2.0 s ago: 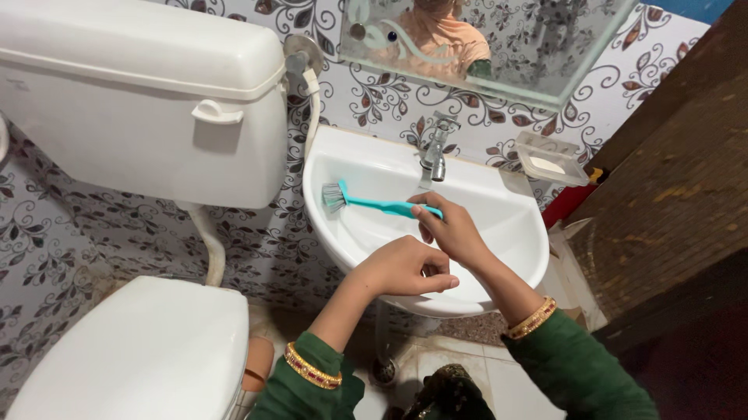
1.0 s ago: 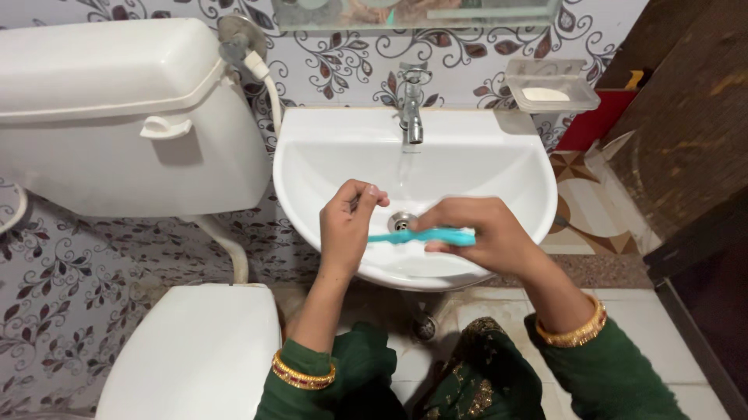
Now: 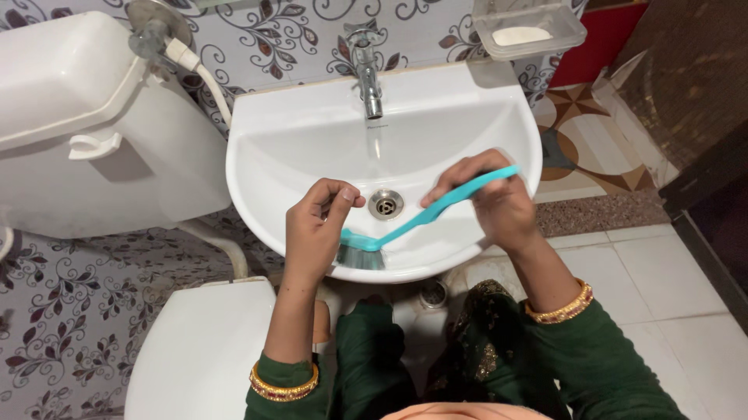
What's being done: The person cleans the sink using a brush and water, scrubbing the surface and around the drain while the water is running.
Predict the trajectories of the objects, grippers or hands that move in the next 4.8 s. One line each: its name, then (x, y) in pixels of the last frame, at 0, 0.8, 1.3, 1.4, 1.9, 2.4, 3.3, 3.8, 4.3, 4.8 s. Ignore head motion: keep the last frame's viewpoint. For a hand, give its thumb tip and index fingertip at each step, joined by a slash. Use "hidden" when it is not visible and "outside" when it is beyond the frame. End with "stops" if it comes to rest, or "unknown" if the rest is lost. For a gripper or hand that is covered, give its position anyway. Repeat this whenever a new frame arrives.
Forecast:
turquoise scrub brush: (428, 215) (434, 181) (442, 217) (448, 190) (482, 173) (428, 225) (372, 212) (331, 198) (341, 186) (324, 182)
left hand: (351, 189)/(356, 196) (358, 191)/(358, 192) (355, 190)/(358, 191) (355, 192)/(359, 191) (358, 194)/(361, 194) (359, 194)/(362, 194) (360, 225)/(370, 209) (348, 204)/(358, 193) (345, 195)/(351, 187) (331, 192)/(340, 177)
right hand: (477, 194)/(444, 192) (434, 205)/(422, 187) (458, 231)/(433, 213) (466, 214)/(435, 200) (488, 191)/(468, 186) (454, 216)/(440, 211) (408, 226)/(398, 205) (409, 230)/(399, 193) (411, 227)/(404, 204) (410, 227)/(404, 207)

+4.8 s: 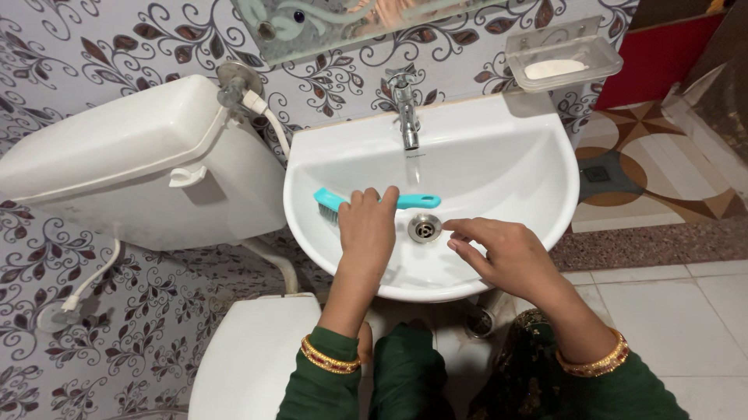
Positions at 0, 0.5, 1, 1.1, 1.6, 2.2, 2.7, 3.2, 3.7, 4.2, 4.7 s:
turquoise scrub brush: (375, 204) (388, 228) (394, 227) (404, 236) (419, 234) (394, 241) (433, 243) (508, 252) (530, 229) (565, 237) (574, 193)
left hand: (382, 213)/(389, 200) (421, 232)/(413, 222) (427, 233)/(428, 221) (434, 241)/(435, 222) (480, 291)/(464, 283) (466, 301)/(460, 278) (463, 298)/(459, 273) stops
right hand: (448, 243)/(444, 226) (451, 244)/(448, 227) (448, 256)/(449, 230) (452, 252)/(456, 239) (439, 251)/(440, 239) (426, 262)/(415, 237) (471, 227)/(453, 221) (575, 232)/(540, 231) (529, 234)/(528, 218) (598, 233)/(582, 223) (577, 225)/(574, 198)

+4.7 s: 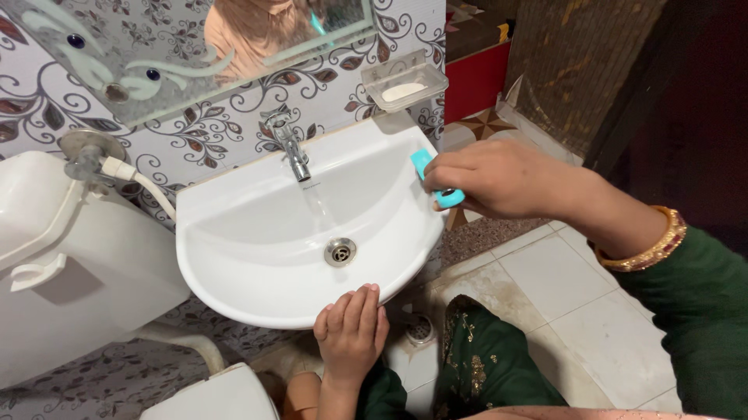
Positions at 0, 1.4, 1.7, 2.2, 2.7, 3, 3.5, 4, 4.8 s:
turquoise scrub brush: (435, 181) (409, 232) (385, 164) (376, 156) (386, 178) (368, 185) (275, 197) (223, 235) (298, 271)
left hand: (380, 307)/(373, 285) (258, 305)/(269, 308) (257, 311)/(272, 309) (262, 302)/(274, 311) (268, 304)/(276, 312) (272, 305)/(277, 312) (270, 303)/(271, 308) (268, 306)/(270, 309) (270, 303)/(277, 311)
right hand: (445, 205)/(435, 184) (435, 219)/(411, 218) (401, 190)/(394, 167) (403, 191)/(382, 180) (424, 205)/(404, 197) (412, 225)/(381, 208) (305, 227)/(279, 216) (275, 256)/(244, 252) (315, 288)/(296, 276)

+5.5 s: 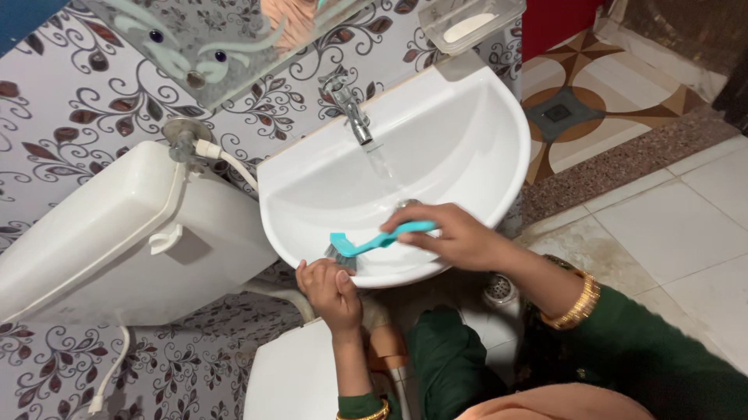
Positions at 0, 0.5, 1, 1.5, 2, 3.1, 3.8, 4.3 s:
turquoise scrub brush: (381, 240) (458, 221) (470, 225) (456, 217) (465, 175) (476, 145) (487, 218) (495, 237)
left hand: (342, 270)/(350, 274) (339, 274)/(350, 277) (343, 272)/(352, 276) (342, 271)/(353, 274) (341, 271)/(351, 274) (335, 273)/(347, 276) (338, 271)/(341, 242) (339, 272)/(333, 242)
right hand: (402, 240)/(389, 231) (498, 201)/(476, 203) (485, 230)/(467, 228) (430, 269)/(425, 244) (447, 236)/(446, 212) (502, 156)/(468, 155) (517, 237)/(461, 225) (519, 267)/(479, 243)

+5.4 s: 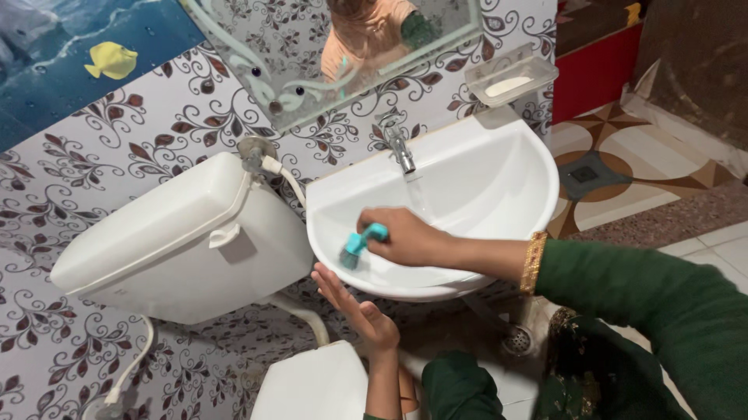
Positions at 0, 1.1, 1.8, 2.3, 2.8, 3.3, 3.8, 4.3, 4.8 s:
turquoise scrub brush: (365, 238) (495, 188) (490, 156) (489, 158) (457, 175) (454, 237) (347, 196) (342, 239) (378, 230)
left hand: (366, 305)/(329, 270) (386, 290)/(390, 281) (373, 295)/(380, 285) (374, 292)/(381, 282) (373, 291)/(382, 281) (383, 293)/(387, 282) (390, 289)/(390, 282) (389, 288)/(390, 280) (387, 288)/(383, 270)
right hand: (368, 243)/(364, 229) (516, 219)/(497, 203) (495, 185)/(486, 178) (497, 189)/(487, 180) (483, 214)/(462, 195) (484, 250)/(466, 245) (376, 214)/(351, 205) (380, 259)/(358, 256) (401, 244)/(386, 235)

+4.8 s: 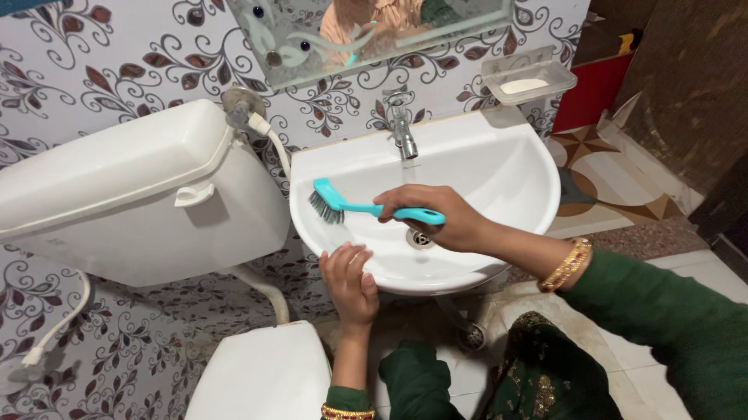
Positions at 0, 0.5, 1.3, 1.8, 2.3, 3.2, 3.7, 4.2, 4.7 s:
turquoise scrub brush: (376, 210) (441, 261) (518, 330) (620, 213) (545, 190) (469, 236) (399, 236) (379, 233) (411, 221)
left hand: (370, 273)/(368, 253) (330, 288)/(309, 257) (381, 262)/(373, 233) (373, 267)/(377, 251) (370, 263)/(376, 249) (375, 265)/(381, 246) (372, 271)/(370, 240) (368, 274)/(365, 243) (374, 270)/(381, 257)
right hand: (397, 228)/(384, 216) (461, 277)/(439, 259) (582, 389)/(552, 370) (666, 246)/(633, 235) (570, 215)/(539, 191) (486, 250)/(465, 243) (405, 242)/(397, 232) (385, 248)/(374, 235) (435, 227)/(418, 238)

